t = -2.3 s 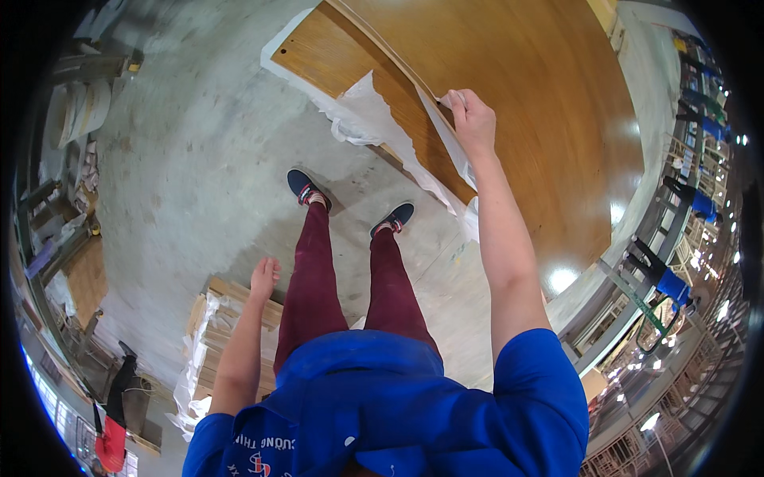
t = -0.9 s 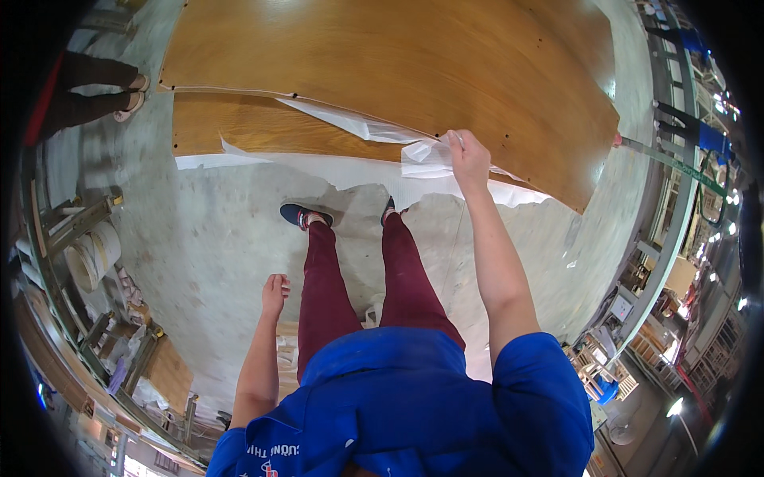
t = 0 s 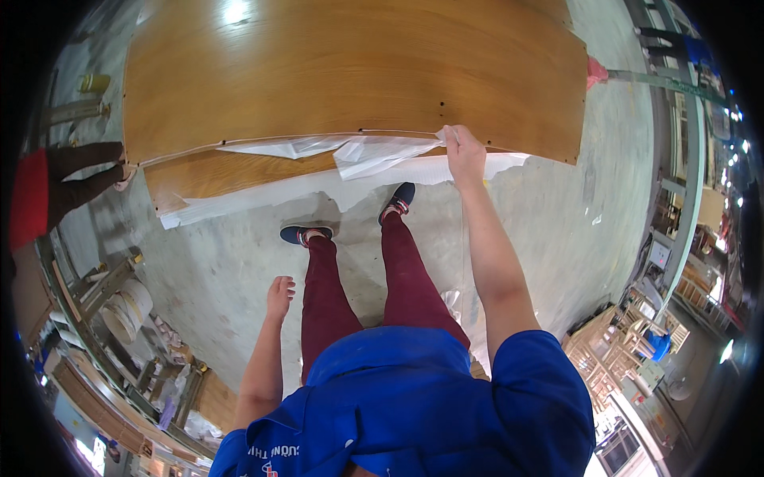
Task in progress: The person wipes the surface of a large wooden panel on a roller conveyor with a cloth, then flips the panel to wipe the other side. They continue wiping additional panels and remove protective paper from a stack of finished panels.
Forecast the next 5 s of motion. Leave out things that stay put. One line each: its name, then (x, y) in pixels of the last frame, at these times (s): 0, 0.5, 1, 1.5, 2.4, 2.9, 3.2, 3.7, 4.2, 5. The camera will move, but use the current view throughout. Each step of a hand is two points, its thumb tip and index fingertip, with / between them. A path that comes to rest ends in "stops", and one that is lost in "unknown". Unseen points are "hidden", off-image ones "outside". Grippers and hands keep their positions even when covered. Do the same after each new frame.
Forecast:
small folded pinkish-gray sandpaper: (443, 135) (494, 145) (509, 147) (558, 163) (576, 164) (597, 73) (588, 52) (586, 50) (586, 70) (585, 106)
left hand: (285, 275)/(293, 279) (364, 218)/(367, 223) (427, 82)/(406, 54) (428, 73)/(396, 40) unknown
right hand: (446, 128)/(451, 132) (498, 140)/(501, 147) (513, 144)/(515, 151) (562, 160)/(561, 163) (581, 161)/(579, 161) (604, 73)/(600, 73) (594, 48)/(591, 52) (589, 45)/(587, 52) (591, 68)/(589, 74) (589, 101)/(588, 110)

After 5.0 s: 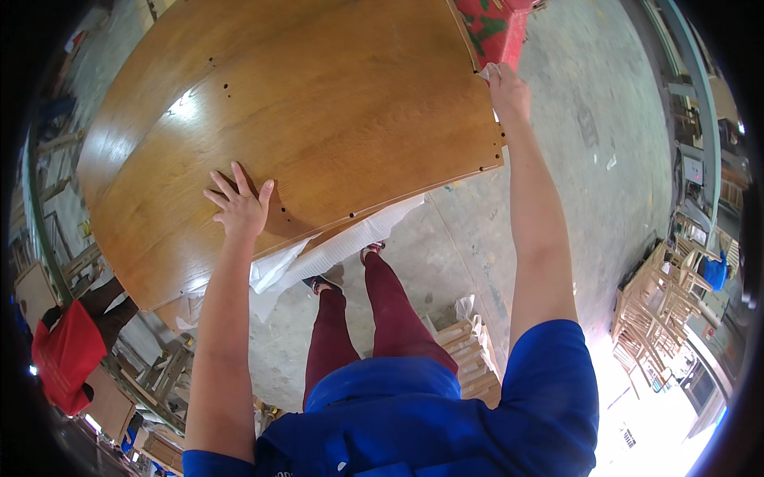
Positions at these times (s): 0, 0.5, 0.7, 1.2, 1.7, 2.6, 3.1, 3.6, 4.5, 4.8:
small folded pinkish-gray sandpaper: (487, 73) (502, 133) (506, 150) (505, 154) (285, 91) (246, 78) (262, 128) (298, 191) (311, 221) (308, 226)
right hand: (488, 64)/(496, 74) (506, 126)/(512, 134) (510, 145)/(516, 153) (509, 151)/(513, 152) (290, 87)/(288, 82) (243, 74)/(247, 69) (261, 125)/(263, 122) (300, 194)/(302, 190) (310, 223)/(312, 216) (308, 222)/(299, 222)

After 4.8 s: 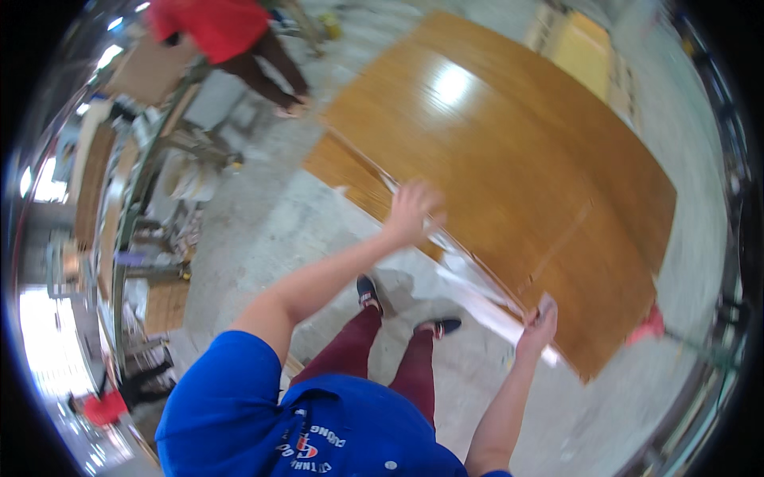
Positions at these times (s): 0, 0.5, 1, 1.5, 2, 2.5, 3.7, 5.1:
small folded pinkish-gray sandpaper: (546, 304) (348, 276) (217, 221) (159, 234) (132, 272) (119, 259) (104, 238) (98, 258)
left hand: (440, 221)/(436, 199) (320, 304)/(334, 292) (218, 233)/(232, 233) (162, 238)/(172, 240) (134, 274)/(142, 270) (121, 262)/(126, 261) (105, 242)/(108, 242) (100, 260)/(103, 258)
right hand: (551, 304)/(543, 296) (349, 264)/(344, 251) (221, 223)/(217, 222) (160, 233)/(161, 243) (130, 269)/(132, 280) (117, 258)/(118, 264) (104, 238)/(105, 239) (100, 261)/(98, 257)

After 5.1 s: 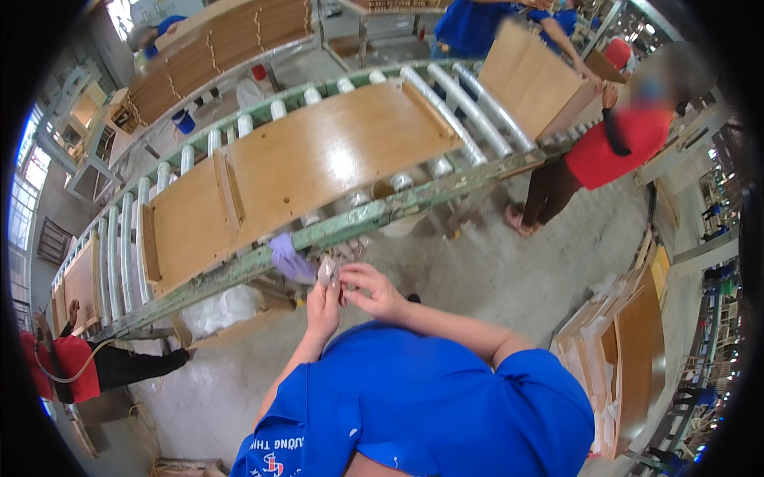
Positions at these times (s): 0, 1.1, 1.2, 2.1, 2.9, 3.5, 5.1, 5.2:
small folded pinkish-gray sandpaper: (328, 272) (429, 311) (443, 320) (441, 338) (435, 328) stops
left hand: (333, 281)/(343, 282) (441, 323)/(445, 316) (456, 329)/(458, 323) (458, 333)/(452, 351) (451, 323)/(446, 338) stops
right hand: (350, 294)/(340, 277) (525, 391)/(517, 387) (533, 404)/(518, 398) (539, 407)/(527, 401) (538, 403)/(524, 397) stops

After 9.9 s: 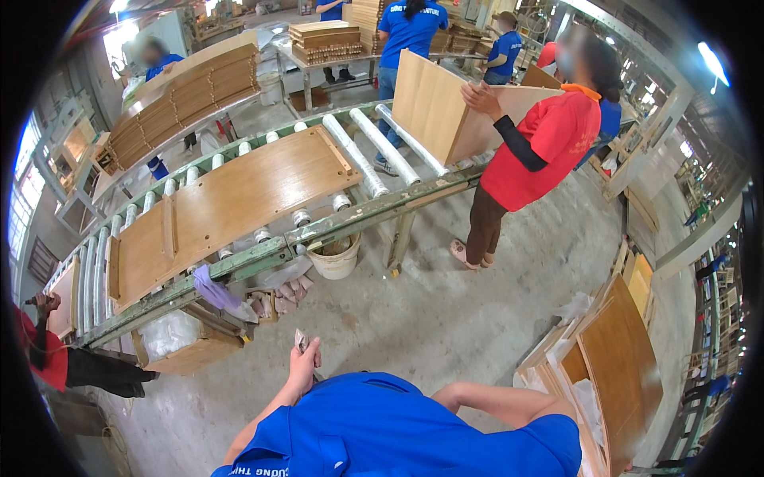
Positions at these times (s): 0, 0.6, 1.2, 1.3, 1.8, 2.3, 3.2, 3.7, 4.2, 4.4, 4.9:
small folded pinkish-gray sandpaper: (301, 341) (301, 340) (301, 340) (301, 340) (303, 343) (312, 338) (319, 328) stops

